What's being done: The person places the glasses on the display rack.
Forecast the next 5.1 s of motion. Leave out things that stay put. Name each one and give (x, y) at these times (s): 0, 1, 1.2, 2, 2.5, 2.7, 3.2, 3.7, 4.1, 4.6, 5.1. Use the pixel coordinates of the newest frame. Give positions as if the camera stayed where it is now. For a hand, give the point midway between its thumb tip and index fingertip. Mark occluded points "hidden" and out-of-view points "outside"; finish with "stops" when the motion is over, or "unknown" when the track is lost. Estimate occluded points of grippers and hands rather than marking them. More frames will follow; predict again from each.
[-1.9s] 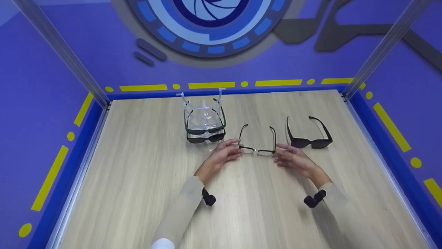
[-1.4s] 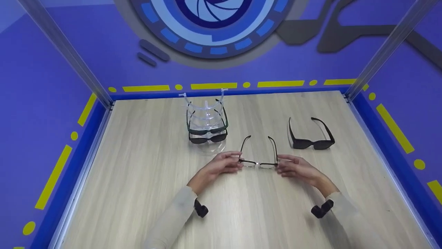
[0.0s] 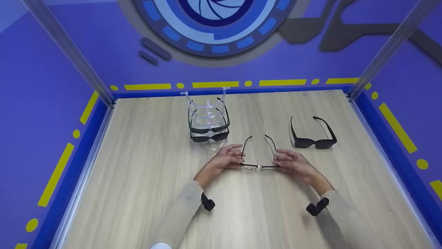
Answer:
thin-framed clear eyeglasses: (259, 167) (262, 167) (262, 166) (256, 161) (251, 159) (247, 158) (236, 156) (225, 152) (218, 146) (212, 135) (210, 124)
left hand: (245, 156) (243, 156) (243, 155) (236, 150) (230, 149) (226, 149) (215, 148) (203, 145) (196, 139) (191, 129) (191, 118)
right hand: (280, 160) (283, 157) (284, 156) (279, 150) (276, 147) (272, 146) (260, 142) (249, 137) (242, 132) (235, 123) (234, 114)

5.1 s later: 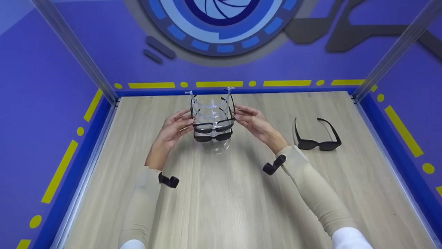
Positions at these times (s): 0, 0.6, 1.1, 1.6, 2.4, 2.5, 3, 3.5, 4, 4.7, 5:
left hand: (195, 118) (194, 114) (194, 115) (189, 118) (192, 146) (194, 148) (208, 155) (231, 157) (250, 156) (269, 145) (276, 143)
right hand: (238, 115) (237, 113) (237, 116) (242, 118) (258, 144) (261, 145) (281, 152) (307, 158) (332, 160) (349, 154) (352, 150)

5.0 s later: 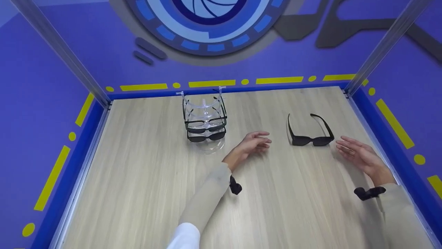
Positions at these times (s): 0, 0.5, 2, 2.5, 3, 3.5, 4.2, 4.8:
thick black sunglasses: (311, 140) (311, 140) (304, 153) (303, 154) (301, 155) (299, 155) (292, 152) (284, 147)
left hand: (270, 140) (285, 138) (284, 142) (284, 143) (281, 144) (278, 144) (269, 140) (262, 135)
right hand: (345, 144) (342, 140) (330, 148) (327, 150) (325, 151) (325, 149) (319, 144) (313, 140)

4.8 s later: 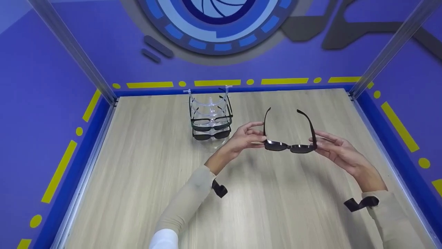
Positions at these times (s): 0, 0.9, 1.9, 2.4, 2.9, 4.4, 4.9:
thick black sunglasses: (289, 147) (276, 137) (262, 132) (250, 129) (236, 125) (213, 114) (212, 109)
left hand: (267, 134) (251, 125) (236, 120) (223, 117) (210, 114) (188, 107) (188, 104)
right hand: (318, 141) (304, 132) (292, 126) (280, 123) (267, 119) (244, 108) (240, 103)

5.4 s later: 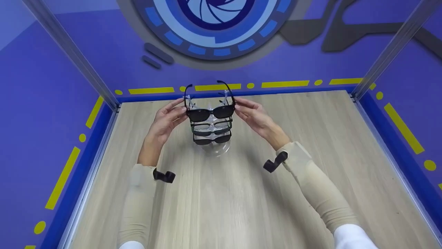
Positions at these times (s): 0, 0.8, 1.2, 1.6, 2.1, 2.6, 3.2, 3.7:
left hand: (187, 107) (187, 107) (187, 107) (180, 111) (168, 128) (156, 136) (151, 141) (157, 139)
right hand: (237, 106) (238, 107) (238, 108) (245, 108) (264, 118) (294, 121) (310, 128) (315, 128)

